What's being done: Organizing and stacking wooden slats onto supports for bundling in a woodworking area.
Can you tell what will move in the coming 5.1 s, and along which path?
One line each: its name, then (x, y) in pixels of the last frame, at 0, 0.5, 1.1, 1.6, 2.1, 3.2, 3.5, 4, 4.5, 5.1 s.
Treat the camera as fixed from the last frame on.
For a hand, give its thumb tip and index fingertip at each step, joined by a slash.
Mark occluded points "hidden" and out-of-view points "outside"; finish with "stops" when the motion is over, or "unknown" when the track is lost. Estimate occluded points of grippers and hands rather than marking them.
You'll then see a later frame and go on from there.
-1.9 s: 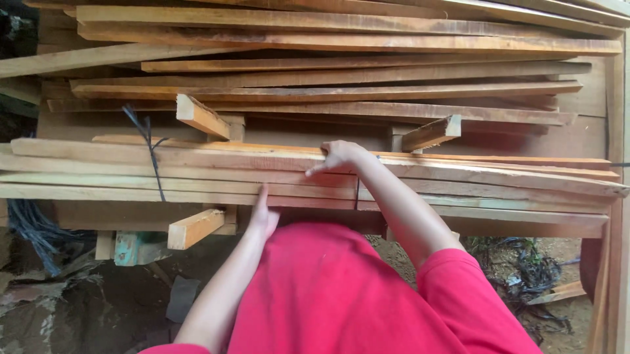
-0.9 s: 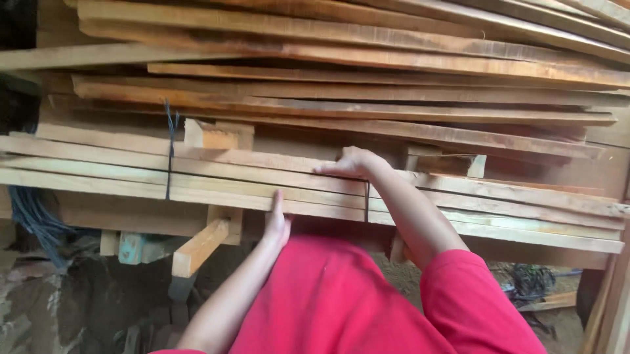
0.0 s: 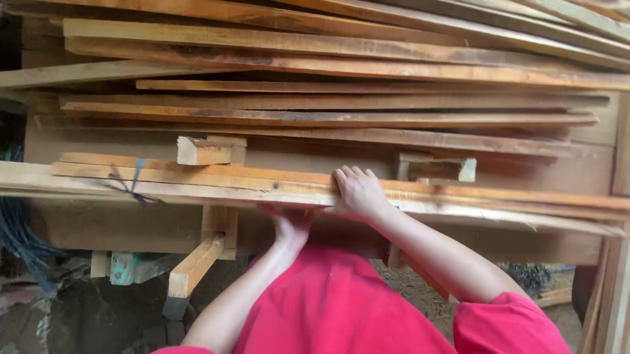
tied bundle of wooden slats: (315, 191) (323, 189) (326, 187) (320, 187) (312, 186) (317, 192) (314, 183) (303, 208) (306, 201) (303, 195)
left hand: (256, 202)/(285, 191) (260, 192)/(286, 194) (291, 178)/(291, 181) (234, 204)/(263, 193) (238, 203)/(262, 197) (250, 203)/(271, 208) (248, 213)/(269, 218) (234, 225)/(252, 219) (245, 201)/(247, 211) (248, 192)/(253, 204)
right hand: (325, 210)/(338, 180) (330, 213)/(337, 171) (339, 210)/(347, 173) (319, 208)/(333, 174) (321, 209)/(329, 174) (346, 214)/(352, 178) (342, 210)/(352, 177) (328, 208)/(338, 193) (316, 180)/(339, 183) (333, 189)/(345, 174)

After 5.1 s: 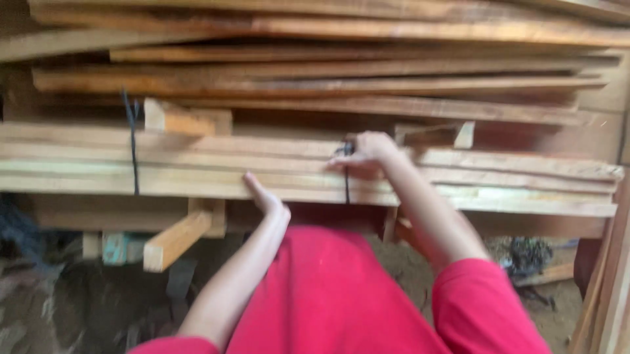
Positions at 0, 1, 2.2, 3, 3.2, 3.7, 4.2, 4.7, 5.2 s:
tied bundle of wooden slats: (300, 170) (296, 175) (296, 175) (297, 169) (294, 173) (294, 168) (299, 168) (299, 177) (346, 224)
left hand: (242, 167)/(250, 180) (239, 173)/(249, 190) (231, 170)/(249, 187) (233, 176)/(249, 182) (206, 186)/(226, 185) (207, 179)/(220, 178) (210, 175)/(223, 178) (178, 198)/(197, 198) (186, 266)/(209, 207)
right hand: (332, 164)/(344, 148) (340, 158)/(337, 147) (327, 170)/(342, 163) (346, 198)/(340, 142) (342, 166)/(354, 150) (339, 166)/(347, 154) (343, 166)/(348, 151) (361, 185)/(368, 155) (450, 249)/(454, 190)

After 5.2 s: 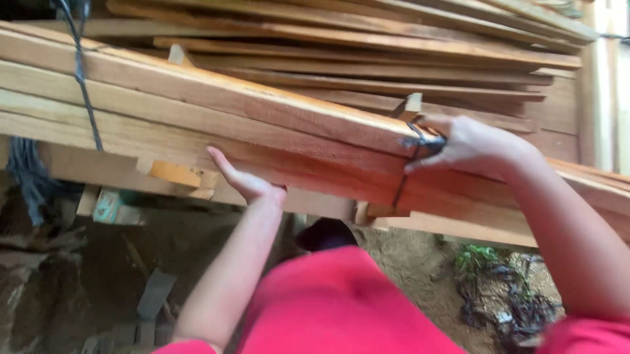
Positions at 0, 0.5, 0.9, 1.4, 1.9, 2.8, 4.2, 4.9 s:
tied bundle of wooden slats: (330, 149) (436, 196) (515, 199) (565, 210) (570, 195) (548, 190) (539, 183) (530, 184)
left hand: (207, 147)/(224, 143) (374, 171)/(366, 157) (535, 134)/(494, 138) (626, 130)/(577, 141) (625, 121)/(579, 133) (601, 121)/(549, 126) (568, 164)/(540, 163) (562, 164)/(538, 163)
right hand: (412, 175)/(415, 138) (559, 247)/(558, 224) (628, 271)/(620, 250) outside (625, 251)/(616, 256) (605, 232)/(591, 244) (582, 259)/(585, 260) (570, 259)/(563, 257)

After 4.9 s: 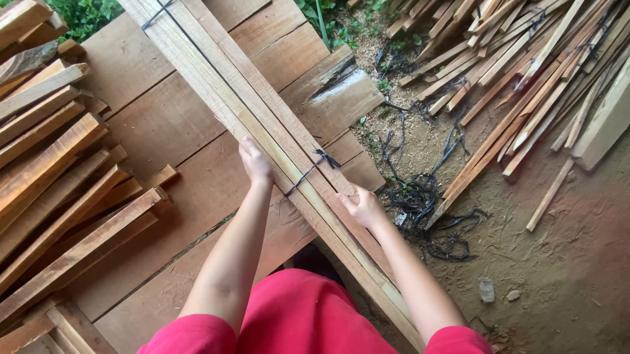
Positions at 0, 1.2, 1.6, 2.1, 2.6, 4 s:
tied bundle of wooden slats: (278, 138) outside stops
left hand: (247, 136)/(245, 135) outside outside outside outside outside
right hand: (341, 194)/(345, 185) outside/(16, 348) outside outside outside outside

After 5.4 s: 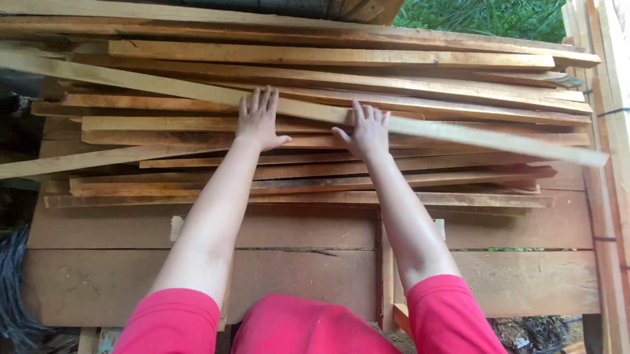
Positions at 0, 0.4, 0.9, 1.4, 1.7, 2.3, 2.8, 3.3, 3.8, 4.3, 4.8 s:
pale long wooden slat: (295, 107) (294, 135) (293, 166) (287, 191) (293, 190) (305, 260) (291, 242) (287, 240) (291, 262) (291, 279) (288, 293)
left hand: (292, 139)/(276, 91) (295, 161)/(279, 139) (287, 197)/(278, 180) (278, 204)/(272, 187) (279, 204)/(275, 186) (271, 289)/(266, 272) (275, 264)/(271, 243) (274, 248)/(268, 237) (279, 270)/(269, 256) (279, 284)/(270, 268) (277, 296)/(269, 279)
right hand: (337, 132)/(357, 103) (339, 161)/(357, 138) (341, 197)/(355, 177) (348, 211)/(349, 197) (358, 210)/(358, 198) (377, 303)/(376, 273) (354, 262)/(354, 243) (342, 248)/(341, 241) (332, 271)/(341, 259) (331, 287)/(340, 274) (330, 298)/(339, 284)

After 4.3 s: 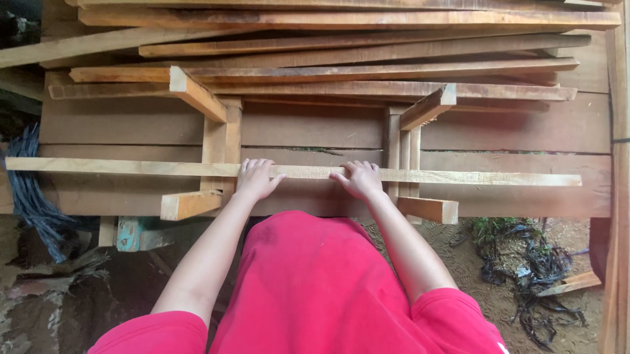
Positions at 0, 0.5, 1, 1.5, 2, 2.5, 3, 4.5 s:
pale long wooden slat: (293, 171) (290, 182) (292, 186) (291, 192) stops
orange-brown wooden slat: outside outside outside outside outside outside (316, 107) (295, 140)
left hand: (281, 176)/(273, 164) (280, 186)/(272, 173) (281, 184)/(272, 179) (300, 67)/(299, 65) outside outside (293, 123)/(282, 109) (293, 144)/(286, 137)
right hand: (332, 175)/(342, 169) (332, 186)/(340, 178) (335, 177)/(341, 177) (340, 26)/(338, 34) outside outside (357, 120)/(368, 99) (317, 146)/(327, 142)

